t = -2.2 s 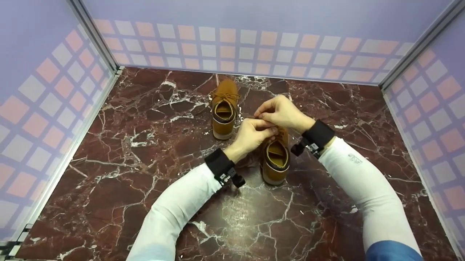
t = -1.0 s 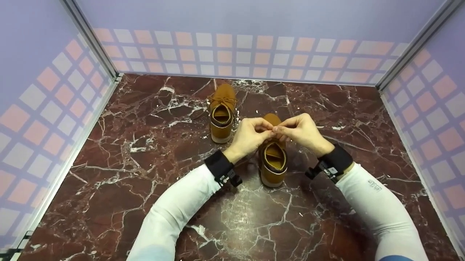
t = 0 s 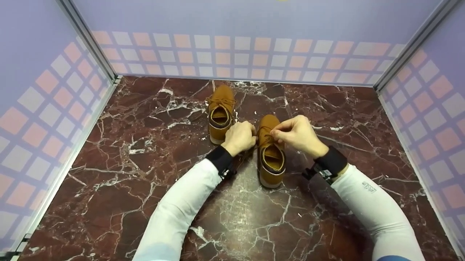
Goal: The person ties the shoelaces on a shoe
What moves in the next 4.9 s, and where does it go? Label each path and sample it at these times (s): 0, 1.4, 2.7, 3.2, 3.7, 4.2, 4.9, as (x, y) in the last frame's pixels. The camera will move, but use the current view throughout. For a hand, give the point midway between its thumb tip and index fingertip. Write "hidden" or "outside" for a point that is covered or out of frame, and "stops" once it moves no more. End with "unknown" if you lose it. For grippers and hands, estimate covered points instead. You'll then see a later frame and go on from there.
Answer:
brown shoelace: (267, 136) (267, 136) (268, 137) (268, 137) (275, 137) stops
left hand: (253, 135) (259, 120) (286, 155) (286, 155) (271, 134) stops
right hand: (269, 130) (270, 129) (271, 129) (270, 129) (272, 128) (272, 130) (277, 143)

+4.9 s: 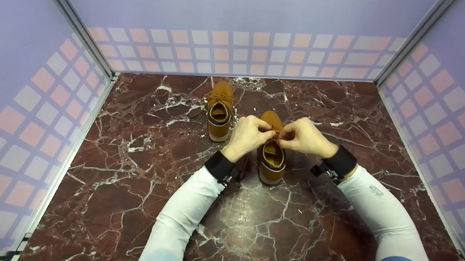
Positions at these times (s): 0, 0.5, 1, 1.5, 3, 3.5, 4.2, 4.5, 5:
left hand: (271, 129) (272, 128) (272, 127) (271, 127) (271, 128) (271, 124) (268, 126) (262, 129) (258, 131)
right hand: (277, 139) (283, 132) (273, 130) (272, 131) (279, 125) (278, 125) (283, 124) (288, 125) (287, 132)

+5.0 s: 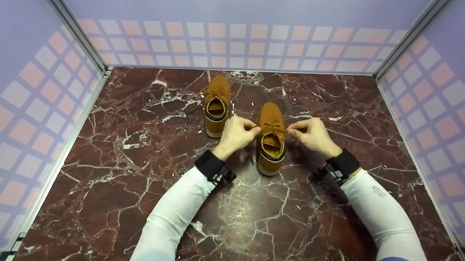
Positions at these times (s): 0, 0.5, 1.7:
tan suede shoe: (271, 139) (271, 139) (257, 117)
brown shoelace: (272, 130) (272, 128) (257, 103)
left hand: (257, 126) (257, 124) (242, 102)
right hand: (286, 128) (291, 129) (265, 105)

